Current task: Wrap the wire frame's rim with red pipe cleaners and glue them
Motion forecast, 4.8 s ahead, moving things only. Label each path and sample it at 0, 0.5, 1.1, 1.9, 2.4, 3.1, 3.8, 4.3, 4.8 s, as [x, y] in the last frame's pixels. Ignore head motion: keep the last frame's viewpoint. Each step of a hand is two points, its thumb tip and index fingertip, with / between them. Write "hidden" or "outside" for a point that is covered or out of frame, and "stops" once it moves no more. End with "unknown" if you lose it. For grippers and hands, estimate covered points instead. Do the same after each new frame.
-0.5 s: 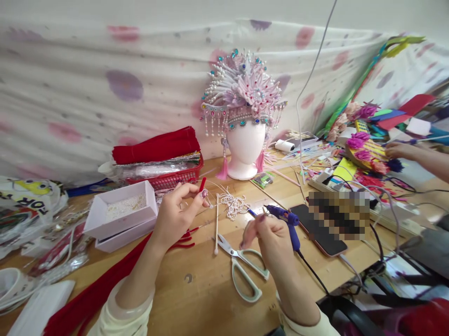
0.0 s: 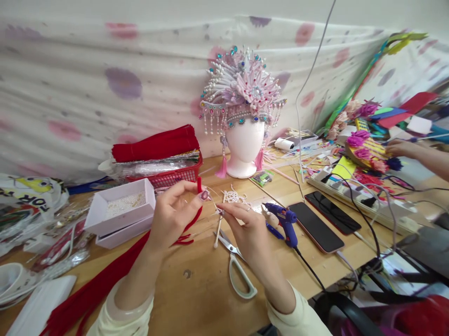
blue hot glue gun: [284, 217] [284, 217] [296, 212] [236, 229] [284, 224] stops
left hand: [205, 193]/[204, 193] [203, 188]/[201, 191] [205, 188]/[203, 193] [207, 190]/[209, 193] [205, 188]/[208, 192] [206, 189]/[210, 196] [207, 198]/[209, 204] stops
right hand: [221, 211]/[213, 208] [272, 226]/[276, 212] [283, 214]/[281, 217] [222, 236]/[231, 247] [264, 222]/[261, 228] [355, 197]/[355, 195] [268, 135]/[250, 117] [265, 174]/[263, 167] [264, 171]/[262, 165]

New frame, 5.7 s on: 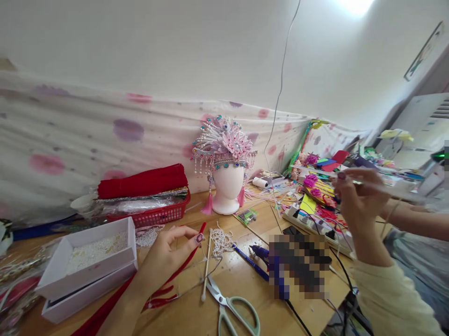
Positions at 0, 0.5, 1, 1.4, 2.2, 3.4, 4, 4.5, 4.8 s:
round wire frame with red pipe cleaner: [184, 267] [185, 270] [188, 267] [190, 264] [190, 260] [190, 259] [189, 260] [182, 263] [181, 262]
blue hot glue gun: [270, 260] [270, 260] [270, 260] [270, 260] [270, 260] [270, 260] [284, 252] [240, 281] [233, 279]
long translucent glue stick: [396, 193] [399, 293] outside outside [347, 255] [349, 303] [351, 283] [312, 314] [306, 308]
right hand: [340, 173]/[316, 176] [295, 220]/[281, 225] [309, 255]/[291, 270] [298, 250]/[283, 264] [273, 231]/[275, 249] [260, 240]/[260, 238] [271, 254]/[266, 261] [224, 291]/[222, 296] [216, 290]/[217, 293]

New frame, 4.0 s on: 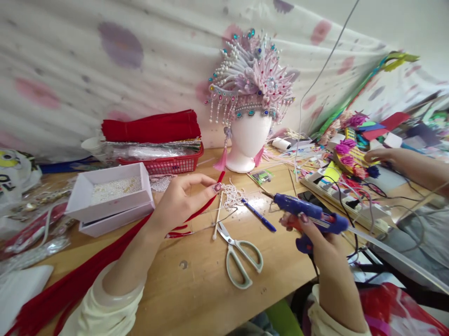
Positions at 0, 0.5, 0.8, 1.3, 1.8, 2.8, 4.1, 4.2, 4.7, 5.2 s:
blue hot glue gun: [309, 215] [260, 236] [252, 233] [253, 233] [259, 233] [269, 234] [266, 257] [265, 256] [282, 238] [280, 236]
long translucent glue stick: [400, 259] [362, 296] [356, 295] [353, 297] [359, 294] [378, 300] hidden hidden [448, 328] [448, 323]
right hand: [294, 215]/[284, 220] [243, 242]/[239, 245] [235, 241]/[234, 242] [236, 240]/[234, 242] [243, 239]/[240, 243] [251, 239]/[253, 248] [247, 253]/[257, 256] [247, 254]/[256, 256] [270, 237]/[264, 249] [266, 233]/[262, 245]

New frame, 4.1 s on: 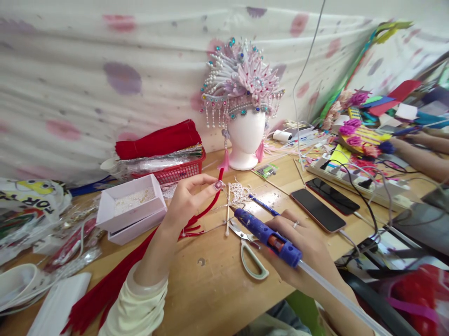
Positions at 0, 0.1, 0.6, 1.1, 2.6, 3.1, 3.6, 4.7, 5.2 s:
blue hot glue gun: [268, 237] [268, 236] [288, 217] [284, 216] [284, 221] [298, 202] stops
right hand: [254, 238]/[264, 240] [255, 240]/[263, 241] [273, 222]/[272, 236] [268, 218]/[269, 232] [265, 228]/[273, 236] [288, 198]/[285, 207] [295, 229]/[304, 235] [242, 185]/[244, 194] [243, 190]/[242, 198]

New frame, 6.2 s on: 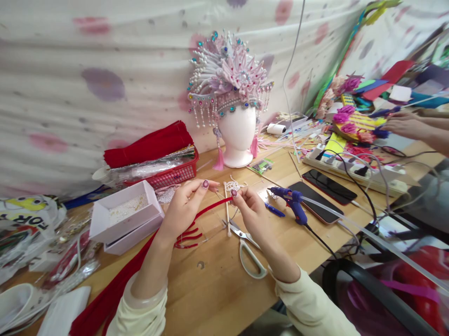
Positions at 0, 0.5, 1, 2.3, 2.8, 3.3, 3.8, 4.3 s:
round wire frame with red pipe cleaner: [206, 211] [207, 218] [208, 230] [211, 223] [212, 197] [212, 208] [212, 215] [212, 223]
left hand: [210, 181]/[220, 186] [213, 186]/[223, 187] [217, 198]/[221, 200] [212, 193]/[219, 189] [192, 177]/[187, 169] [201, 211]/[200, 177] [200, 196]/[203, 174] [192, 189]/[202, 178]
right hand: [232, 190]/[236, 200] [235, 191]/[240, 201] [237, 197]/[239, 203] [239, 199]/[237, 201] [241, 204]/[236, 209] [247, 186]/[245, 186] [245, 180]/[244, 182] [242, 187]/[243, 189]

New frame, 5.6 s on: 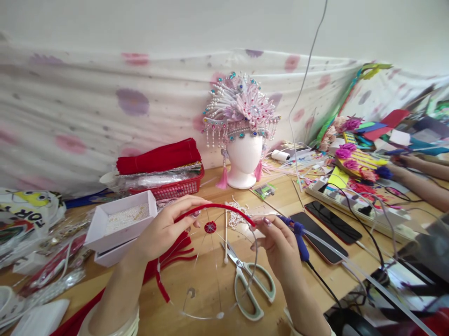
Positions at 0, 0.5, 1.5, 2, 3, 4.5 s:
round wire frame with red pipe cleaner: [208, 254] [205, 253] [182, 240] [194, 248] [210, 255] [210, 251]
left hand: [197, 213]/[211, 206] [195, 217]/[211, 208] [176, 204]/[180, 198] [188, 208]/[196, 201] [202, 212]/[208, 206] [206, 219]/[216, 212]
right hand: [262, 221]/[257, 224] [255, 224]/[251, 221] [259, 224]/[265, 203] [268, 228]/[265, 210] [248, 223]/[247, 223] [248, 227]/[248, 230]

